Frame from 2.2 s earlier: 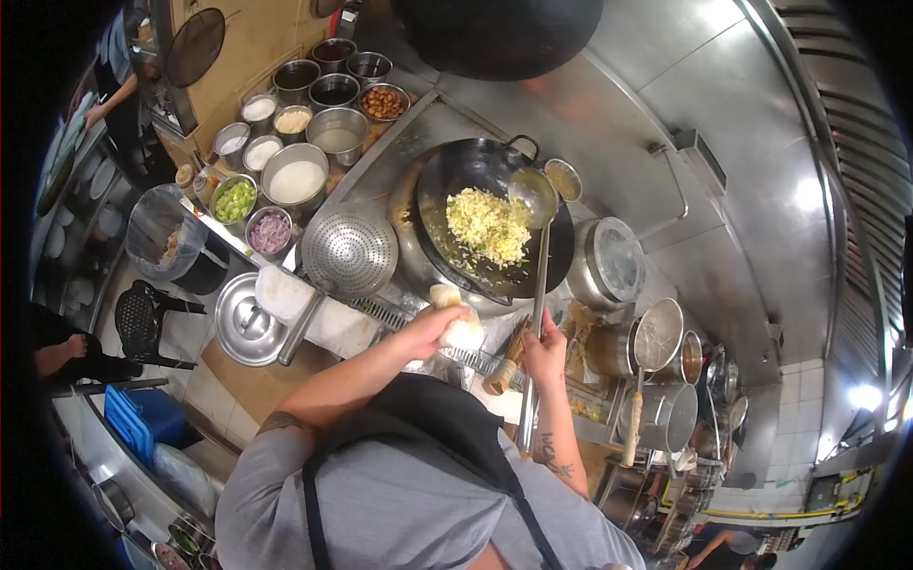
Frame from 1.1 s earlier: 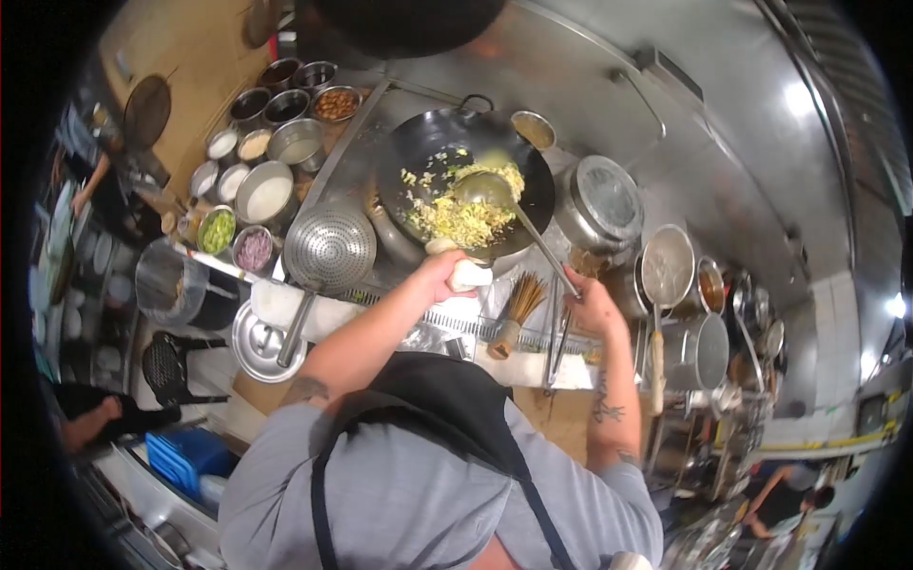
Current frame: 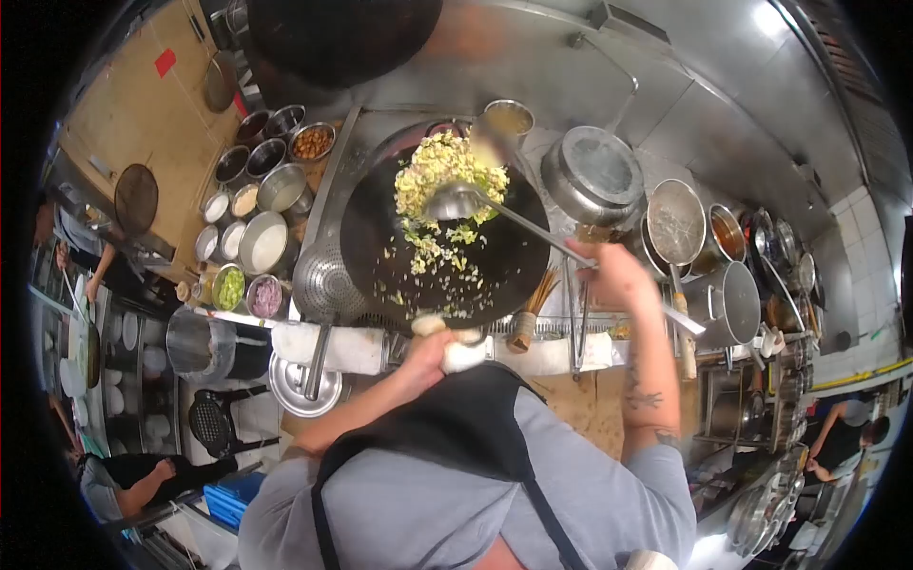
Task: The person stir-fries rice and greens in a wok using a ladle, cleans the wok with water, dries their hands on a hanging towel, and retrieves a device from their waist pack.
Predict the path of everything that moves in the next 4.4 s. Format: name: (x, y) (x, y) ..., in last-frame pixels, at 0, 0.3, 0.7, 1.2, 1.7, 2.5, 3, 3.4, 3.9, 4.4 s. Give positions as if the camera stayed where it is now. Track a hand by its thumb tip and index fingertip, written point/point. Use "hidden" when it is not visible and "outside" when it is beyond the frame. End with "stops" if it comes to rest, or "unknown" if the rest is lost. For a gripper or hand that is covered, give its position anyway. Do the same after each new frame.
black two-handled wok: (444, 232) (444, 196) (428, 199) (431, 186) (431, 186) (438, 218) (444, 225) (439, 237) (436, 226) (433, 187)
long steel ladle: (539, 232) (506, 224) (533, 240) (492, 238) (514, 198) (560, 277) (558, 262) (525, 240) (508, 232) (527, 228)
folded white cloth: (459, 351) (455, 288) (451, 280) (389, 347) (426, 300) (458, 315) (452, 320) (451, 357) (458, 347) (418, 314)
left hand: (457, 324)/(462, 316) (455, 278)/(464, 277) (449, 266)/(453, 267) (371, 337)/(393, 328) (416, 283)/(426, 280) (452, 292)/(460, 285) (447, 302)/(452, 298) (450, 331)/(451, 319) (453, 321)/(456, 311) (408, 299)/(422, 295)
right hand: (583, 274)/(569, 244) (547, 271)/(543, 243) (537, 295)/(539, 282) (503, 282)/(500, 265) (513, 230)/(510, 217) (631, 320)/(613, 288) (605, 298)/(589, 269) (573, 304)/(569, 272) (532, 297)/(536, 270) (521, 265)/(527, 243)

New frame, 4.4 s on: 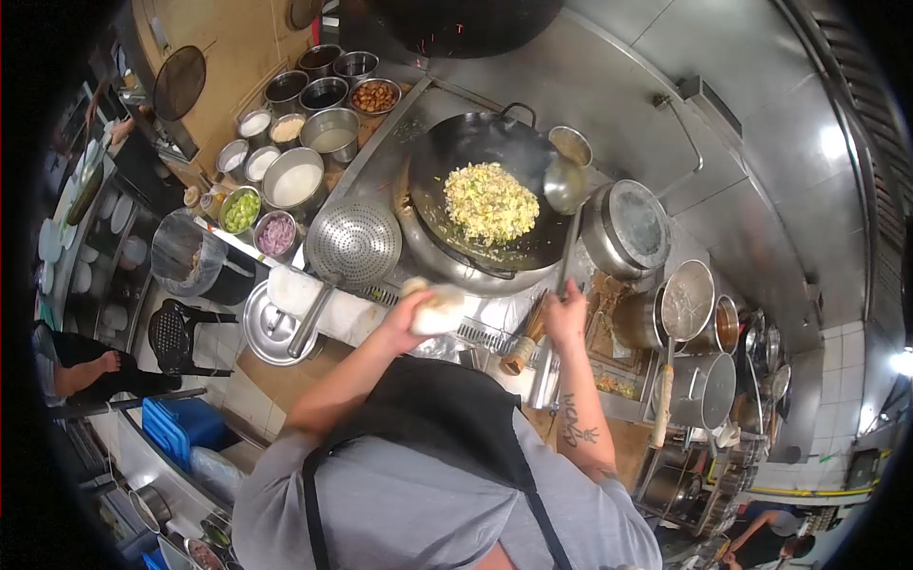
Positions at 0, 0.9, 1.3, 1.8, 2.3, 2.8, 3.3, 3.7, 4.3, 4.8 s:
black two-handled wok: (492, 191) (492, 191) (492, 191) (495, 192) (504, 195) (504, 196) (504, 196) (501, 192) (498, 225) (498, 221)
long steel ladle: (566, 264) (539, 233) (554, 244) (572, 256) (554, 244) (527, 273) (529, 269) (529, 236) (583, 320) (581, 296)
folded white cloth: (437, 309) (401, 328) (442, 311) (483, 281) (477, 282) (463, 298) (474, 287) (480, 279) (487, 317) (486, 302)
left hand: (433, 292)/(446, 291) (393, 325)/(406, 317) (442, 305)/(453, 301) (477, 254)/(488, 264) (474, 255)/(484, 262) (457, 271)/(475, 282) (470, 261)/(482, 269) (484, 256)/(492, 263) (491, 296)/(498, 293) (486, 286)/(496, 291)
right hand: (550, 296)/(560, 277) (539, 258)/(545, 235) (587, 319)/(590, 296) (594, 294)/(572, 292) (548, 294)/(558, 294) (564, 290)/(551, 304) (526, 300)/(543, 277) (533, 268)/(541, 255) (616, 357)/(611, 341) (603, 324)/(600, 311)

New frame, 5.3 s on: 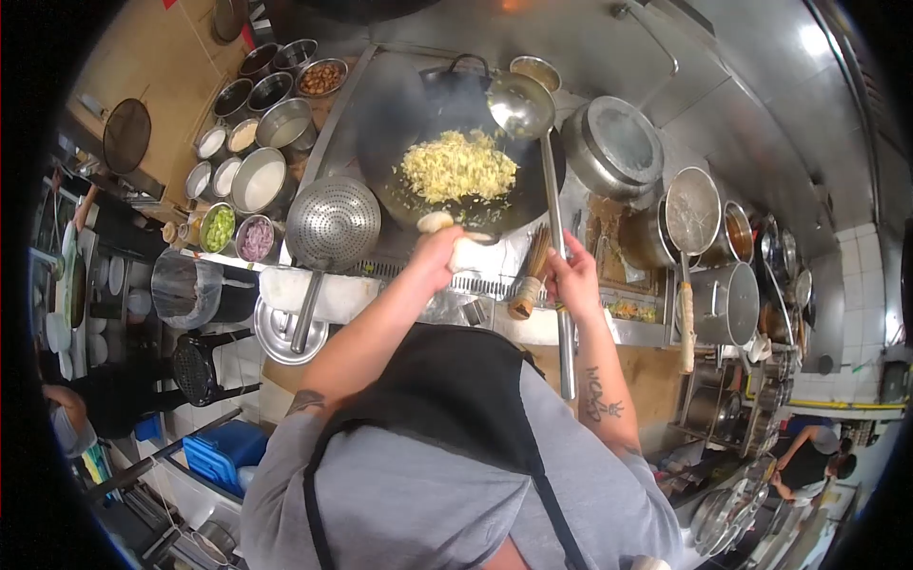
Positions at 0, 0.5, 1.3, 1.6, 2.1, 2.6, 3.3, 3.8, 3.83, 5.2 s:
black two-handled wok: (459, 157) (459, 133) (459, 133) (459, 133) (457, 133) (457, 175) (469, 150) (456, 190) (455, 184) (450, 179)
long steel ladle: (553, 214) (521, 216) (494, 202) (516, 201) (489, 170) (587, 247) (554, 198) (582, 246) (584, 251) (569, 265)
folded white cloth: (469, 251) (403, 290) (392, 295) (412, 281) (466, 229) (469, 286) (466, 250) (457, 311) (461, 296) (441, 293)
left hand: (464, 231)/(470, 230) (388, 273)/(409, 269) (384, 296)/(392, 283) (414, 273)/(421, 260) (467, 204)/(473, 211) (467, 257)/(475, 250) (468, 244)/(476, 242) (455, 278)/(460, 267) (454, 273)/(459, 264) (438, 288)/(445, 282)
right hand: (550, 252)/(556, 230) (518, 242)/(526, 218) (500, 230)/(500, 205) (514, 217)/(513, 201) (534, 219)/(529, 199) (635, 288)/(623, 260) (581, 243)/(578, 216) (576, 300)/(575, 290) (578, 299)/(576, 289) (577, 269)/(564, 268)

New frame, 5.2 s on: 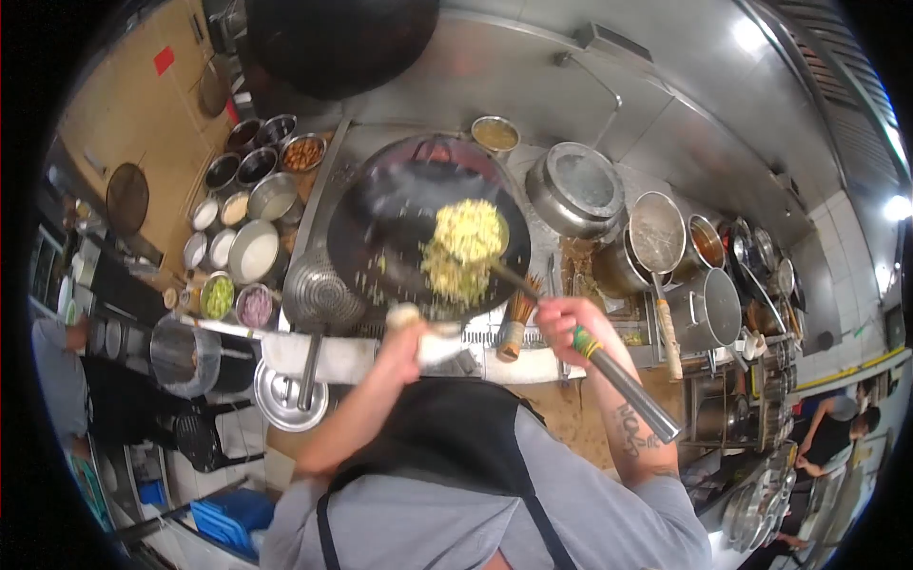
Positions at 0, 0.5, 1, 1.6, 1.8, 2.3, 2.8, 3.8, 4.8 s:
black two-handled wok: (428, 239) (431, 242) (426, 208) (446, 252) (449, 257) (449, 254) (613, 412) (701, 463) (657, 461)
long steel ladle: (539, 298) (544, 288) (542, 299) (511, 337) (551, 398) outside outside (668, 546) (625, 511)
folded white cloth: (432, 342) (447, 352) (394, 322) (425, 366) (416, 354) (394, 327) (485, 472) (647, 465) (587, 457)
left hand: (429, 338)/(435, 331) (446, 336)/(450, 327) (405, 328)/(389, 306) (424, 351)/(427, 340) (417, 339)/(425, 340) (396, 315)/(402, 307) (492, 466)/(499, 451) (646, 460)/(643, 466) (598, 454)/(600, 453)
right hand: (546, 300)/(535, 301) (564, 303)/(546, 291) (547, 304)/(554, 308) (520, 350)/(513, 342) (557, 417)/(549, 400) outside outside (636, 564)/(648, 566) (623, 521)/(623, 509)

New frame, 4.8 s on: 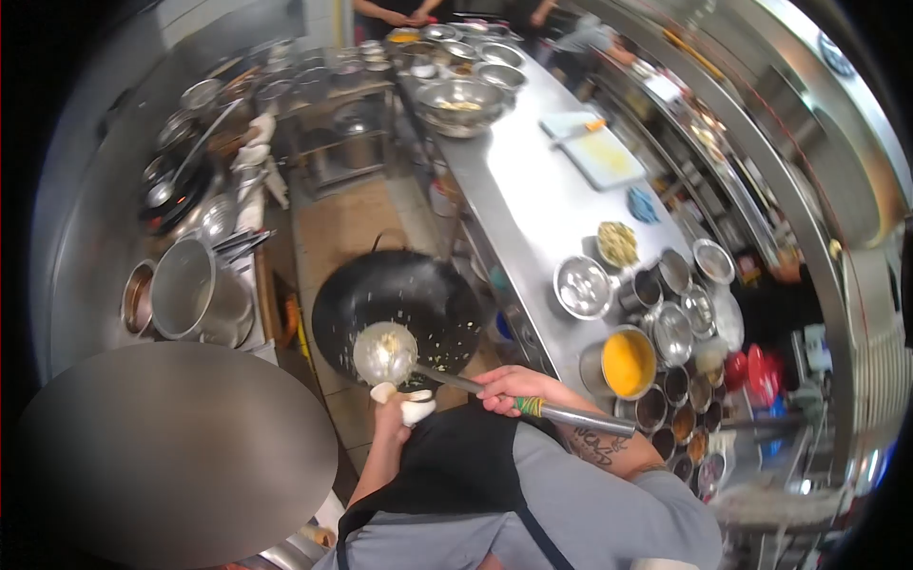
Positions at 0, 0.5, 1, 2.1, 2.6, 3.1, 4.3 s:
black two-handled wok: (398, 319) (408, 374) (409, 430) outside outside stops
long steel ladle: (471, 386) (666, 291) (646, 319) (193, 497) (191, 548) outside (190, 558)
folded white cloth: (414, 408) (419, 441) (467, 547) outside outside outside outside
left hand: (407, 397)/(406, 389) (411, 431)/(416, 426) (452, 544)/(447, 531) outside outside outside outside
right hand: (485, 395)/(469, 381) (654, 317)/(669, 290) (639, 334)/(643, 320) (251, 500)/(246, 490) (194, 525)/(199, 536) outside (190, 538)/(192, 540)

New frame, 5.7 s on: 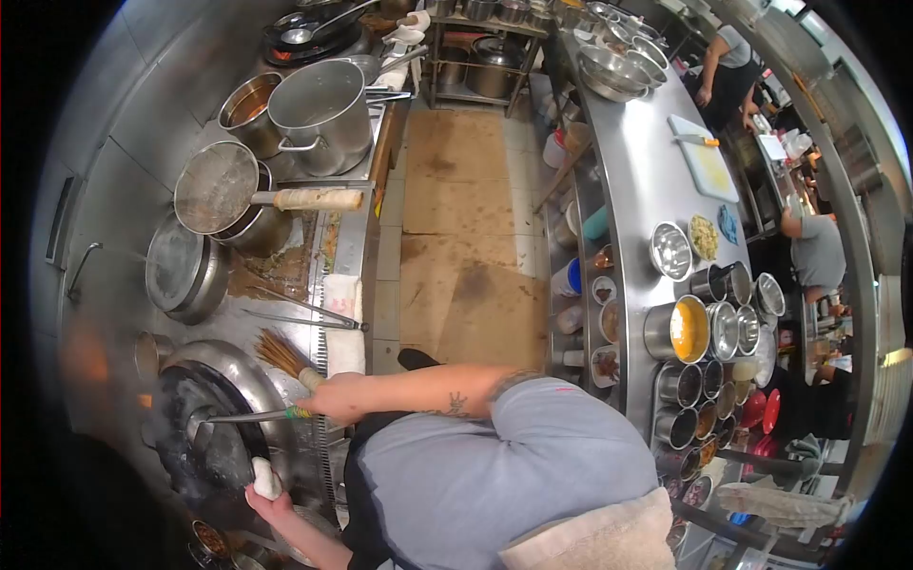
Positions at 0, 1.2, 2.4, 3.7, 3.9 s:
black two-handled wok: (207, 442) (182, 443) (206, 453) (203, 456) (206, 463)
long steel ladle: (254, 418) (250, 399) (213, 381) (156, 416) (187, 458)
left hand: (247, 481)/(253, 469) (222, 496)/(220, 500) (249, 486)/(253, 482) (245, 488)/(251, 476) (243, 481)/(250, 469)
right hand: (339, 414)/(300, 403) (339, 408)/(307, 400) (287, 414)/(271, 404) (154, 419)/(161, 414) (194, 462)/(202, 457)

